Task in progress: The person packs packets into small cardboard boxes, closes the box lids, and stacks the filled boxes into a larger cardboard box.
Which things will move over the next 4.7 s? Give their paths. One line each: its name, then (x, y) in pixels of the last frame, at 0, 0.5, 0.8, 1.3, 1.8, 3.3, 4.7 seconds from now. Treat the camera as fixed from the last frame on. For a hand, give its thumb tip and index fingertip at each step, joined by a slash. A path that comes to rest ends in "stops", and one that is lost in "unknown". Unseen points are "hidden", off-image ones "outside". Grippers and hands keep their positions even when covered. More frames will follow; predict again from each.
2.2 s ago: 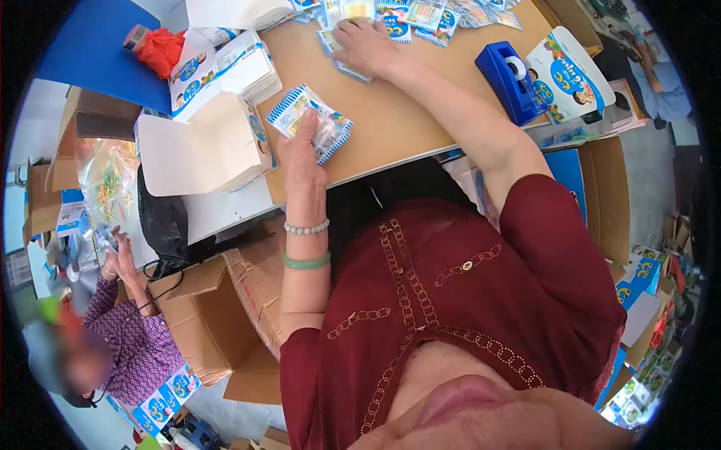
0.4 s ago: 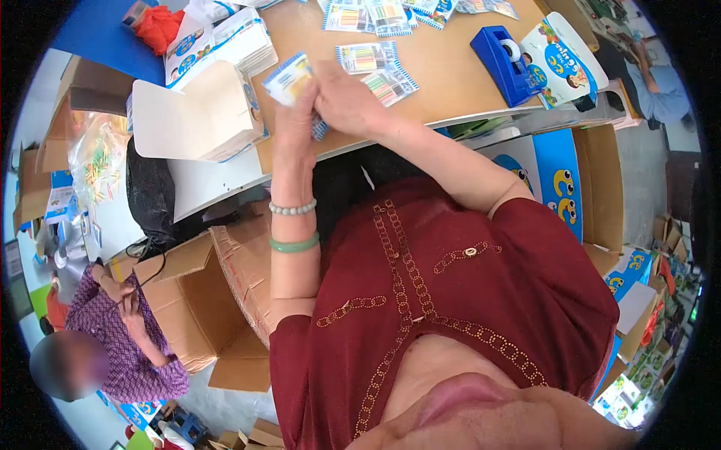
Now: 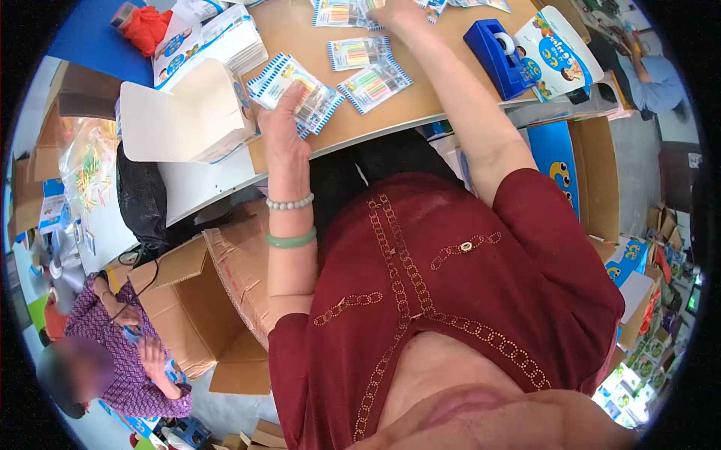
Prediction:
stack of blue-striped packets: (295, 96) (294, 98) (295, 98) (297, 99) (296, 101) (292, 124) (313, 84)
blue-striped candy packet: hidden (392, 29) (423, 17) (406, 30) hidden hidden hidden
left hand: (299, 84)/(288, 74) (295, 88)/(290, 78) (297, 89)/(290, 80) (301, 90)/(295, 78) (298, 93)/(289, 80) (295, 115)/(288, 104) (305, 66)/(289, 59)
right hand: (384, 15)/(400, 4) (392, 34)/(390, 15) (421, 13)/(420, 11) (405, 38)/(404, 23) (304, 49)/(315, 33) (366, 57)/(368, 35) (324, 81)/(313, 72)

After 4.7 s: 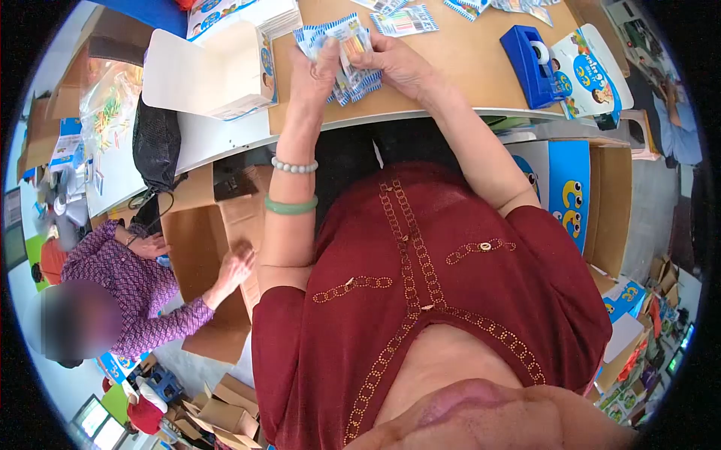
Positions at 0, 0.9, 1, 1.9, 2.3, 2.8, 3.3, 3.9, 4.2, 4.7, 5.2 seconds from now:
small white cardboard box with lid: (216, 73) (216, 73) (216, 73) (213, 74) (259, 57) (278, 67) (276, 63) (288, 75) (292, 74) (280, 74) (274, 40)
stack of blue-striped packets: (340, 56) (369, 61) (370, 60) (277, 88) (217, 116) (268, 62) (295, 67) (284, 69) (288, 70) (261, 80) hidden
left hand: (334, 37)/(321, 29) (385, 101)/(350, 48) (389, 94)/(353, 47) (267, 93)/(267, 66) (199, 120)/(199, 96) (282, 63)/(239, 68) (292, 58)/(252, 60) (264, 68)/(252, 65) (261, 77)/(244, 72) (295, 102)/(284, 110) (251, 128)/(237, 120)
right hand: (351, 54)/(342, 45) (380, 87)/(369, 29) (379, 86)/(362, 33) (294, 19)/(292, 29) (300, 37)/(307, 32) (326, 71)/(324, 42) (317, 72)/(335, 47) (310, 78)/(305, 69) (319, 71)/(313, 70) (303, 74)/(290, 70) (262, 89)/(238, 95)

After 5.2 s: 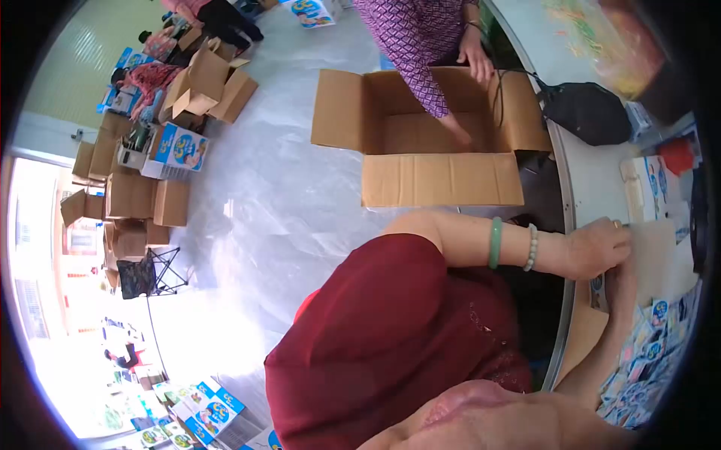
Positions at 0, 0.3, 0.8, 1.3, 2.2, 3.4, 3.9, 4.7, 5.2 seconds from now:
small white cardboard box with lid: (636, 270) (632, 268) (635, 266) (629, 254) (634, 222) stops
packets with blue logo: hidden hidden hidden hidden hidden hidden hidden (657, 309) (602, 335)
left hand: (608, 269)/(616, 259) (608, 248)/(609, 242) (608, 244)/(608, 235) (610, 299)/(630, 294) (604, 314)/(614, 318) (624, 313)/(626, 310) (622, 314)/(623, 313) (626, 299)/(628, 297) (617, 302)/(619, 300)
right hand: (614, 256)/(615, 231) (612, 250)/(612, 230) (618, 248)/(619, 232) (630, 295)/(637, 281) (605, 352)/(614, 349) (625, 362)/(624, 362) (598, 364)/(609, 361) (656, 314)/(664, 315) (597, 337)/(611, 336)

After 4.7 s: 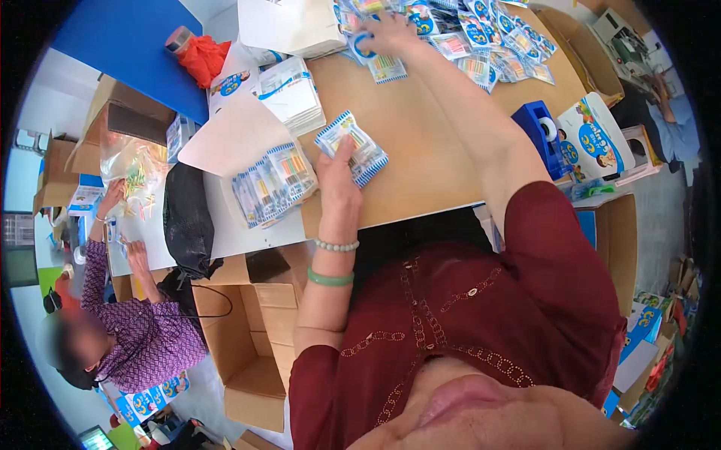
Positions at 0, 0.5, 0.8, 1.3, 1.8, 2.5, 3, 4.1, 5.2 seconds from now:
stack of blue-striped packets: (351, 148) (361, 166) (357, 171) (363, 172) (359, 172) (361, 163) (362, 165) (357, 165) (359, 194)
packets with blue logo: (363, 45) (402, 151) (422, 167) (419, 152) (405, 155) (361, 159) (362, 163) hidden hidden
left hand: (347, 137)/(347, 128) (353, 153)/(353, 144) (350, 161)/(351, 150) (358, 161)/(357, 150) (358, 159)/(355, 148) (354, 145)/(356, 148) (356, 146)/(358, 143) (357, 154)/(349, 138) (358, 184)/(349, 168)
right hand: (367, 45)/(367, 26) (405, 159)/(402, 131) (414, 159)/(410, 132) (419, 167)/(444, 141) (398, 166)/(399, 142) (405, 80)/(413, 65) (422, 126)/(420, 102) (337, 66)/(361, 35) (429, 143)/(428, 135)

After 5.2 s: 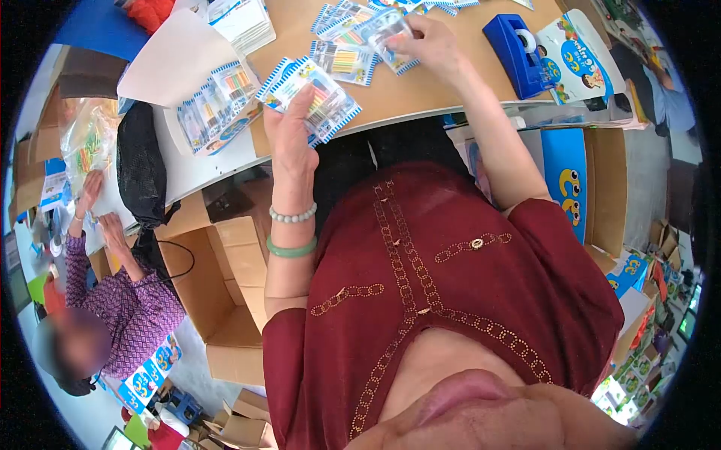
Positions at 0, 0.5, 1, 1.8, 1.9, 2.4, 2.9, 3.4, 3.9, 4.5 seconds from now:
stack of blue-striped packets: (310, 98) (313, 95) (321, 72) (314, 94) (315, 93) (313, 95) (314, 95) (314, 96) (318, 93) (317, 88)
left hand: (307, 86)/(298, 72) (314, 83)/(301, 69) (333, 56)/(331, 45) (319, 81)/(308, 68) (315, 80)/(308, 69) (315, 83)/(302, 69) (317, 83)/(308, 71) (316, 84)/(306, 71) (322, 92)/(316, 78) (326, 84)/(305, 63)
right hand: (389, 43)/(389, 38) (355, 47)/(361, 30) (333, 72)/(348, 69) (378, 18)/(386, 12) (347, 44)/(357, 26) (344, 25)/(352, 12) (408, 8)/outside (440, 36)/(431, 10) outside (390, 37)/(387, 3)

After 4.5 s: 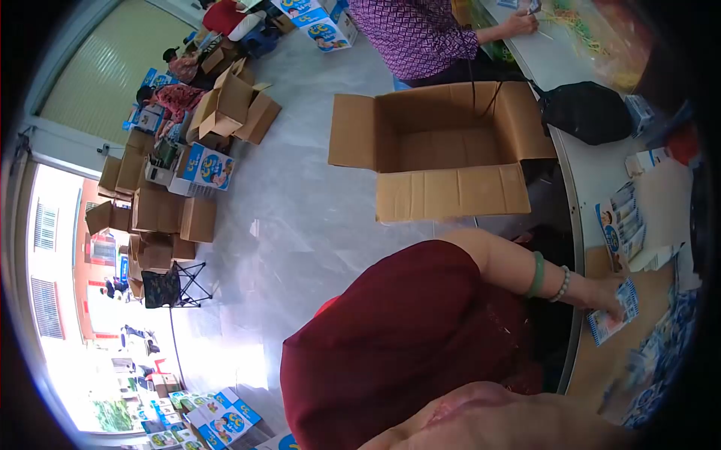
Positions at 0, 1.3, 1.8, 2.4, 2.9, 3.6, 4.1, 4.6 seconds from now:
small white cardboard box with lid: (636, 219) (636, 219) (636, 219) (636, 219) (636, 219) (631, 236) (635, 230) (592, 228)
stack of blue-striped packets: (613, 312) (602, 350) (637, 274) (628, 219) (634, 215) (639, 207) (632, 208) hidden
small bunch of blue-striped packets: hidden (610, 380) (639, 332) (645, 246) (641, 238) (641, 240) (637, 228) hidden
left hand: (615, 323)/(628, 304) (602, 363)/(614, 354) (641, 285)/(649, 276) (648, 214)/(653, 195) (647, 204)/(646, 186) (632, 211)/(636, 212) (623, 203)/(630, 203) (542, 205)/(543, 201)
right hand: (617, 357)/(635, 356) (604, 374)/(613, 374) (640, 333)/(647, 319) (648, 235)/(654, 223) (639, 238)/(649, 242) (631, 250)/(635, 251) (634, 235)/(639, 232) (638, 205)/(637, 191)

